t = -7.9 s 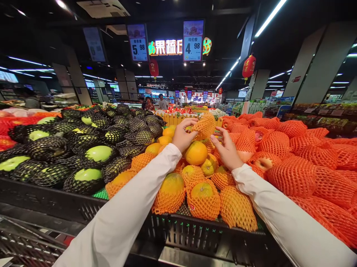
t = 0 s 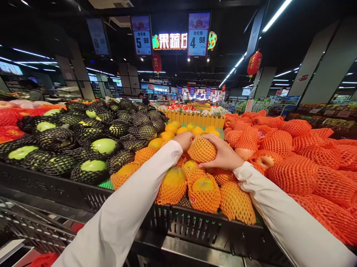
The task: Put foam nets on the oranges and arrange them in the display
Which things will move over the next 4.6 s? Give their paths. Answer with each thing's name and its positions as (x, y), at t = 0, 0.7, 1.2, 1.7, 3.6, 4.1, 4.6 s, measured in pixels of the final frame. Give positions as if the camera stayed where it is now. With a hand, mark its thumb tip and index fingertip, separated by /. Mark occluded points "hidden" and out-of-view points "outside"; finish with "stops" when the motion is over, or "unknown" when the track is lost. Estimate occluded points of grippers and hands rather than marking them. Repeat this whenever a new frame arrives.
orange foam net: (202, 149) (212, 139) (210, 139) (178, 116) (177, 135) stops
orange: (202, 149) (211, 139) (210, 139) (178, 116) (178, 135) stops
left hand: (196, 142)/(195, 144) (203, 129)/(202, 132) (209, 139)/(205, 128) (186, 124)/(168, 108) unknown
right hand: (198, 167)/(197, 139) (203, 149)/(215, 132) (205, 149)/(209, 127) (214, 138)/(223, 116) (216, 138)/(217, 129) stops

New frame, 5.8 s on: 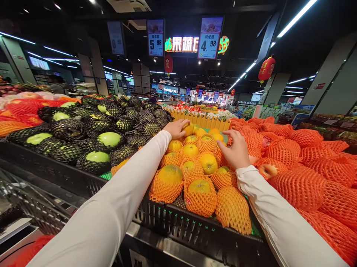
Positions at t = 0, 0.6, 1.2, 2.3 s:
orange: (188, 130) (188, 129) (194, 134) (188, 135)
left hand: (186, 131)/(190, 125) (191, 138)/(188, 121) (196, 144)/(197, 126) (196, 134)/(187, 126)
right hand: (219, 140)/(221, 134) (207, 151)/(203, 145) stops

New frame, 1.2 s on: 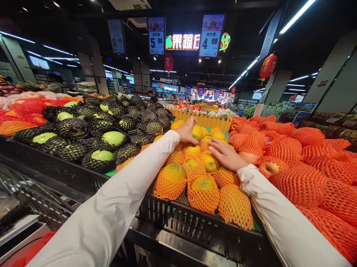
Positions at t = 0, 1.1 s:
left hand: (198, 143)/(199, 125) (198, 133)/(189, 125)

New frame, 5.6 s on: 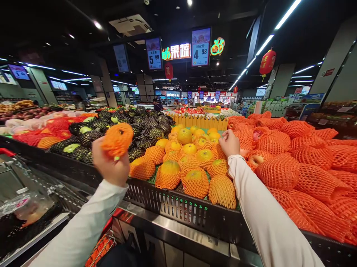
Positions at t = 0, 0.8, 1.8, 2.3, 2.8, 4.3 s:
orange foam net: (117, 140) hidden (185, 125) (188, 134) stops
right hand: (221, 140)/(221, 137) (216, 136)/(217, 135) (194, 118)/(194, 122) (191, 127)/(195, 131) (194, 132)/(191, 130) (189, 126)/(187, 128)

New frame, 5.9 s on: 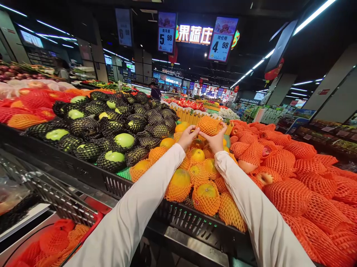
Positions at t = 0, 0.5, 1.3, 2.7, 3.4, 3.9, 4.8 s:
orange: (208, 126) (207, 128) (189, 125) (188, 125) (207, 139) (210, 145) (210, 145)
orange foam net: (208, 125) (206, 127) (189, 125) (188, 124) (208, 139) (210, 146) (210, 146)
orange: hidden hidden hidden (222, 142) (230, 117) (213, 126) (188, 128)
right hand: (200, 131)/(220, 120) (198, 132)/(219, 123) (227, 130)/(230, 129) (220, 149)/(222, 138) (224, 117)/(233, 113) (206, 129)/(217, 121) (219, 138)/(227, 135)

